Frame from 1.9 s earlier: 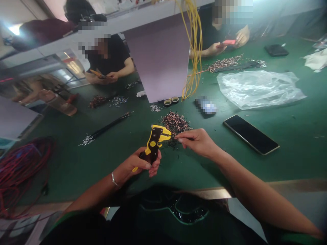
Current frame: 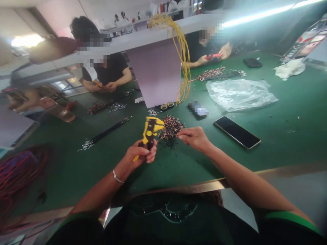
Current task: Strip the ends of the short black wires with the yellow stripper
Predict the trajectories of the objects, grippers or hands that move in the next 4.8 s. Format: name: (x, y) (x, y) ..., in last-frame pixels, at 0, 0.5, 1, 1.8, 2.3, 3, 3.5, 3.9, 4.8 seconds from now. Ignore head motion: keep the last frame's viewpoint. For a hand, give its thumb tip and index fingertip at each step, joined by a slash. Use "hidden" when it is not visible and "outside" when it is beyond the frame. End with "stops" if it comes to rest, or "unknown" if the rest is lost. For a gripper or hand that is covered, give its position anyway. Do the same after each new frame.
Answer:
yellow and black wire stripper: (149, 133) (142, 131) (146, 134) (146, 137) (148, 139) stops
left hand: (144, 150)/(153, 142) (140, 151)/(152, 141) (139, 154)/(155, 144) (138, 160)/(156, 145) (140, 161)/(159, 146) (141, 163)/(159, 147) (142, 162)/(160, 148) (142, 163)/(159, 149) (149, 161)/(156, 155)
right hand: (180, 137)/(177, 139) (181, 134)/(178, 135) (180, 133)/(177, 134) (175, 133)/(169, 135) (174, 133)/(170, 137) (174, 135)/(170, 139) (175, 135)/(172, 141) stops

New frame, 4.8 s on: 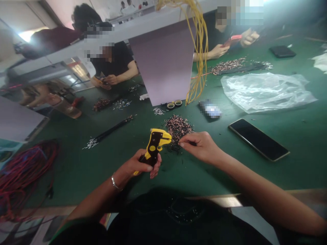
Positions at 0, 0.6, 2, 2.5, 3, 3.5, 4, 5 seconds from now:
yellow and black wire stripper: (153, 148) (155, 142) (170, 147) stops
short black wire: (183, 142) (185, 136) (186, 139) (185, 139) (189, 135) (187, 133) (187, 131) (118, 91)
left hand: (153, 171)/(161, 163) (158, 162)/(160, 156) (162, 142)/(161, 134) (165, 139)/(163, 141) (156, 128)/(158, 130) (162, 139)/(162, 134) (167, 150)/(168, 141) (117, 89)/(126, 92)
right hand: (184, 144)/(180, 149) (183, 137)/(179, 140) (183, 141)/(180, 144) (184, 140)/(180, 144) (186, 136)/(183, 141) (184, 135)/(182, 139) (185, 132)/(183, 136) (168, 159)/(154, 147)

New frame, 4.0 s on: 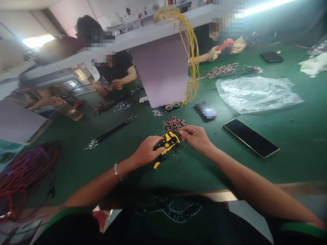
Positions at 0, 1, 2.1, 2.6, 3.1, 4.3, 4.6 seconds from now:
yellow and black wire stripper: (167, 146) (167, 146) (168, 144) (164, 141) (158, 134) (183, 122) (181, 128)
short black wire: (182, 131) (119, 94) (159, 140) hidden hidden (159, 130) (161, 131)
left hand: (165, 149)/(165, 140) (119, 91)/(126, 94) (161, 136)/(160, 140) (163, 137)/(162, 139) (160, 129)/(163, 130) (163, 132)/(163, 132) (163, 131)/(164, 138)
right hand: (181, 131)/(179, 136) (165, 157)/(152, 146) (174, 148)/(160, 136) (163, 153)/(151, 149) (168, 156)/(154, 147) (181, 142)/(176, 131) (180, 144)/(178, 139)

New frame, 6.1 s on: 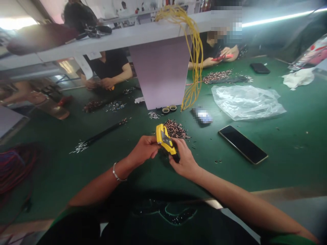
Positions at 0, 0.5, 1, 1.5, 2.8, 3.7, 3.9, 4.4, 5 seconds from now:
yellow and black wire stripper: (168, 144) (168, 144) (167, 145) (171, 140) (162, 128) (149, 131) (146, 135) (147, 141) (150, 147)
short black wire: (157, 144) (159, 146) (158, 146) (163, 142) hidden hidden (177, 132) (178, 139) (178, 142)
left hand: (163, 145)/(161, 152) (164, 146)/(160, 155) (163, 148)/(154, 157) (164, 144)/(165, 148) (172, 141)/(172, 130) (146, 136)/(160, 131) (143, 156)/(159, 138) (142, 165)/(160, 144) (144, 169)/(160, 150)
right hand: (172, 156)/(169, 139) (172, 156)/(170, 143) (172, 156)/(171, 145) (171, 151)/(172, 146) (163, 143)/(164, 127) (168, 145)/(161, 133) (180, 139)/(174, 129) (178, 140)/(174, 141) (177, 144)/(175, 146)

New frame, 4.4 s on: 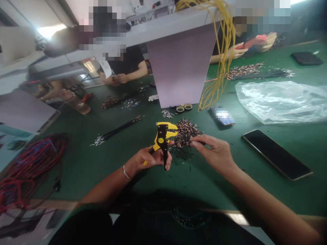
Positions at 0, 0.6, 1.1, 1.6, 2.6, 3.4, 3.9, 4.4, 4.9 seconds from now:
yellow and black wire stripper: (161, 141) (163, 147) (163, 147) (166, 150) (167, 151) (166, 151) (166, 150) (165, 150) (163, 144)
left hand: (154, 165)/(174, 145) (157, 170)/(174, 152) (159, 168)/(174, 151) (158, 174)/(177, 157) (159, 175)/(175, 162) (162, 175)/(173, 164) (166, 173)/(172, 166) (169, 170)/(169, 165) (164, 166)/(167, 161)
right hand: (194, 142)/(190, 143) (193, 146)/(190, 149) (195, 146)/(192, 150) (193, 145)/(193, 147) (192, 146)/(194, 147) (192, 147)/(193, 148) (191, 146)/(193, 148) stops

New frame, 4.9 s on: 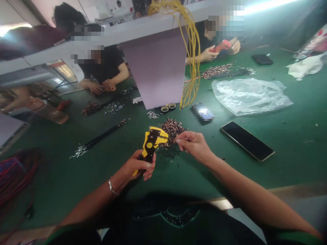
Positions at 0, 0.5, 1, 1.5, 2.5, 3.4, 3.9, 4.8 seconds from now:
yellow and black wire stripper: (150, 146) (142, 137) (148, 140) (152, 143) (151, 146) (157, 150) (159, 151) (152, 145)
short black wire: (176, 140) (182, 136) (172, 155) (173, 154) (182, 140) (174, 150) (171, 153) (175, 141)
left hand: (152, 168)/(155, 162) (144, 158)/(149, 150) (156, 158)/(155, 150) (157, 161)/(156, 153) (149, 171)/(161, 155) (157, 173)/(165, 158) (161, 171)/(164, 162) (154, 167)/(158, 160)
right hand: (178, 141)/(179, 143) (181, 138)/(182, 141) (172, 156)/(172, 162) (174, 153)/(174, 158) (183, 141)/(180, 144) (175, 152)/(172, 156) (170, 156)/(169, 161) (177, 143)/(172, 146)

